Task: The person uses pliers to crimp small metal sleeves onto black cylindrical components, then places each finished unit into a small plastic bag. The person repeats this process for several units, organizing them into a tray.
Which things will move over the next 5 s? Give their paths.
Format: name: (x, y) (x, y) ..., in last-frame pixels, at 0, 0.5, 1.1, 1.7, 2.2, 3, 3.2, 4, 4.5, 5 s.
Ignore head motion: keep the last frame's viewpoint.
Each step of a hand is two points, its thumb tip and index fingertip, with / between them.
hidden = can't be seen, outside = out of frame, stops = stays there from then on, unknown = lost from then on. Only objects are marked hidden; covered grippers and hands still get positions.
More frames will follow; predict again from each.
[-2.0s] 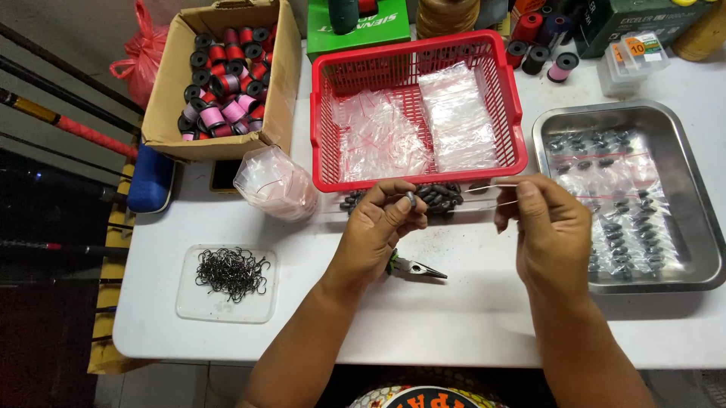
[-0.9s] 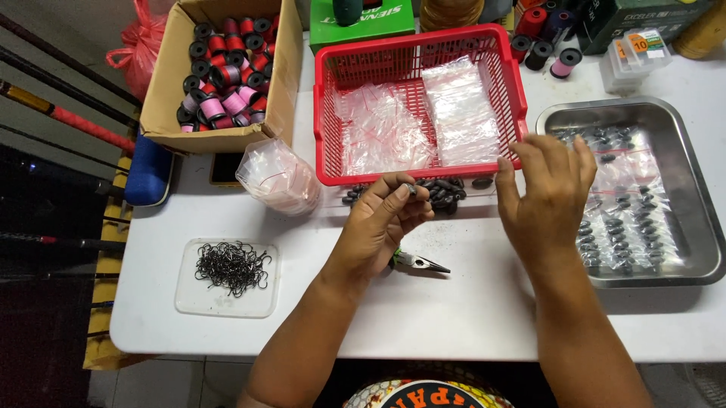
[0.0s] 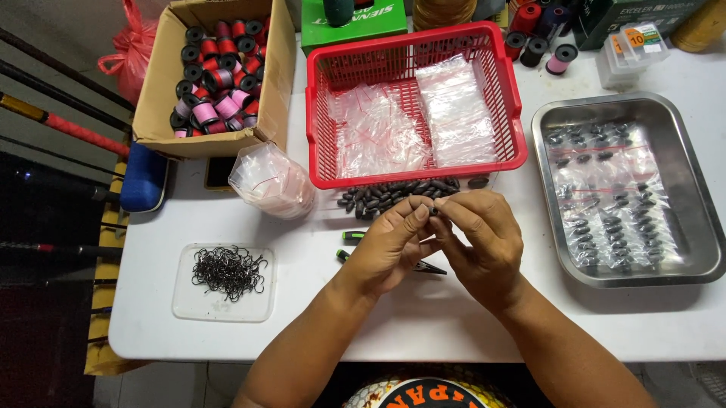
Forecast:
small black oval sinker: (433, 211) (434, 212) (481, 208) (447, 243) (418, 257) hidden hidden hidden hidden hidden
green-and-black needle-nose pliers: (391, 258) (391, 258) (391, 258) (391, 269) (385, 266) (376, 259) stops
left hand: (424, 210)/(430, 208) (427, 206)/(440, 213) (392, 221)/(399, 208) (393, 268)/(387, 241) (380, 269)/(388, 241) (375, 270)/(388, 241) stops
right hand: (433, 217)/(435, 202) (431, 216)/(430, 209) (477, 211)/(481, 199) (450, 254)/(442, 236) (423, 263)/(414, 250) (412, 269)/(406, 265) (404, 260)/(400, 256) (399, 257)/(395, 255) (408, 266)/(405, 265) (410, 267)/(407, 267)

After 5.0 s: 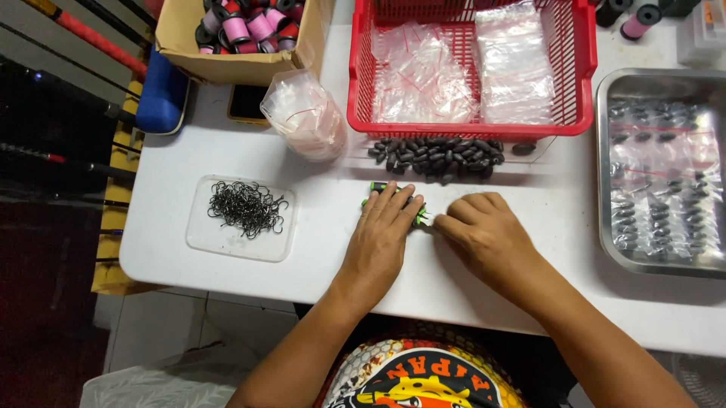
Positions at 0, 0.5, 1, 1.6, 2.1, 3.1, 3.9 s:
right hand: (442, 226)/(438, 225) (472, 218)/(465, 202) (440, 220)/(432, 215) (439, 225)/(438, 223) (431, 217)/(430, 217) (445, 221)/(448, 222) (437, 216)/(442, 225)

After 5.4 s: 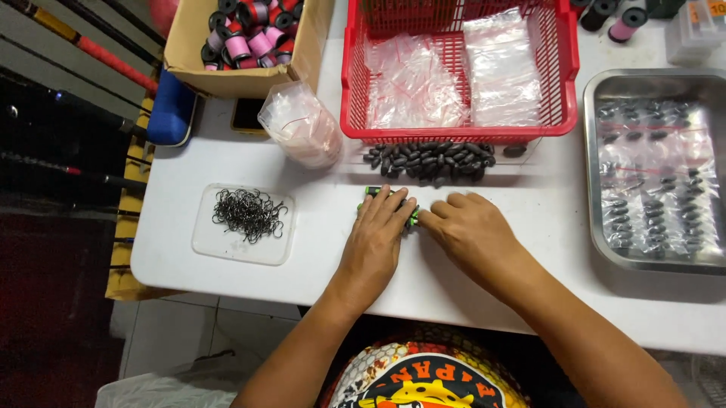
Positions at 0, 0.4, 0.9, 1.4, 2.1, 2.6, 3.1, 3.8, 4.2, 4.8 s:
small black oval sinker: hidden hidden hidden (458, 192) (488, 187) (492, 186) (476, 195) hidden hidden hidden
left hand: (399, 224)/(416, 200) (399, 223)/(416, 199) (399, 223)/(415, 199) (399, 225)/(416, 199) (398, 224)/(416, 197) (474, 220)/(500, 179) (445, 234)/(459, 204) (398, 225)/(410, 196) stops
right hand: (429, 218)/(435, 227) (431, 226)/(436, 233) (430, 226)/(433, 228) (456, 199)/(452, 186) (498, 185)/(481, 183) (495, 189)/(478, 186) (481, 199)/(473, 192) (439, 225)/(433, 228) (424, 216)/(425, 219) (428, 218)/(427, 221)

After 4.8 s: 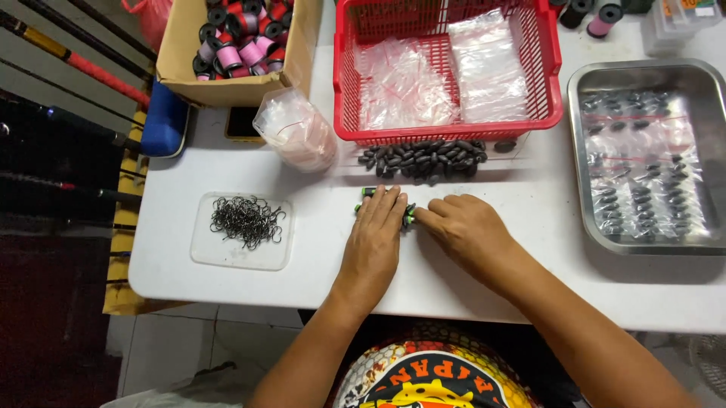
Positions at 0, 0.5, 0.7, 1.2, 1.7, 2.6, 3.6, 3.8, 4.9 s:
small black oval sinker: hidden hidden hidden hidden (480, 174) (503, 126) (511, 126) (500, 128) (500, 144)
green-and-black needle-nose pliers: (407, 216) (406, 216) (408, 216) (409, 215) (413, 216) (403, 199) stops
left hand: (396, 222)/(405, 197) (397, 223)/(405, 197) (395, 222)/(405, 197) (396, 221)/(406, 196) (396, 222)/(405, 199) (503, 156)/(510, 108) (506, 164)/(513, 125) (494, 156)/(501, 118) (438, 169)/(443, 148)
right hand: (424, 215)/(424, 218) (422, 214)/(417, 212) (424, 219)/(422, 220) (432, 226)/(431, 228) (483, 180)/(476, 165) (511, 129)/(499, 122) (518, 127)/(506, 118) (496, 136)/(498, 121) (505, 144)/(502, 133)

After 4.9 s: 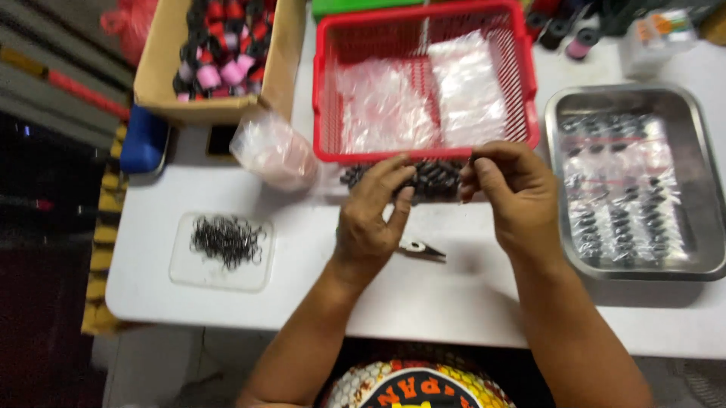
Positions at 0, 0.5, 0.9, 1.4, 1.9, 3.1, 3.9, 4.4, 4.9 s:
small black oval sinker: (474, 162) (415, 232) hidden hidden hidden hidden (476, 207) (457, 209) hidden
green-and-black needle-nose pliers: (400, 245) (386, 231) (386, 231) (384, 231) (384, 232) (386, 233) (389, 235) (372, 233) (380, 231)
left hand: (411, 189)/(416, 167) (386, 228)/(386, 211) (381, 226)/(385, 211) (380, 227)/(385, 212) (380, 228)/(385, 214) (380, 228)/(385, 214) (379, 228)/(386, 205) (431, 251)/(451, 219) (376, 232)/(376, 204)
right hand: (479, 162)/(476, 151) (422, 238)/(410, 223) (406, 237)/(400, 238) (405, 236)/(404, 241) (423, 245)/(415, 251) (426, 230)/(415, 221) (479, 219)/(474, 200) (460, 213)/(454, 201) (400, 232)/(393, 226)

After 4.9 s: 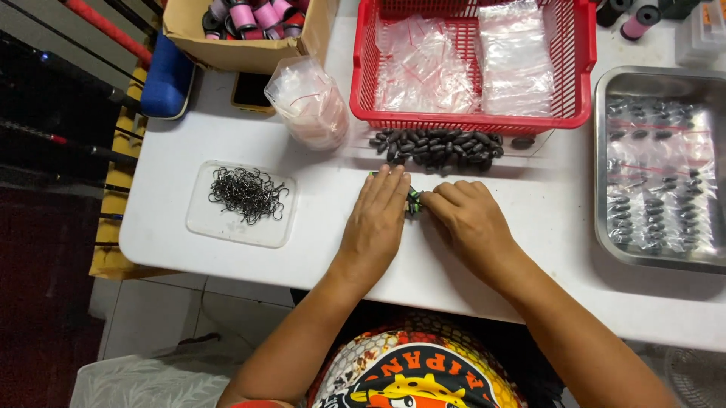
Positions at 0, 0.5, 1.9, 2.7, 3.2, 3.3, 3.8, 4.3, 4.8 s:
right hand: (430, 206)/(423, 199) (437, 214)/(433, 208) (441, 214)/(438, 211) (473, 215)/(468, 202) (440, 216)/(430, 210) (441, 220)/(432, 212) (438, 222)/(432, 221) (439, 220)/(440, 220) (435, 220)/(427, 219)

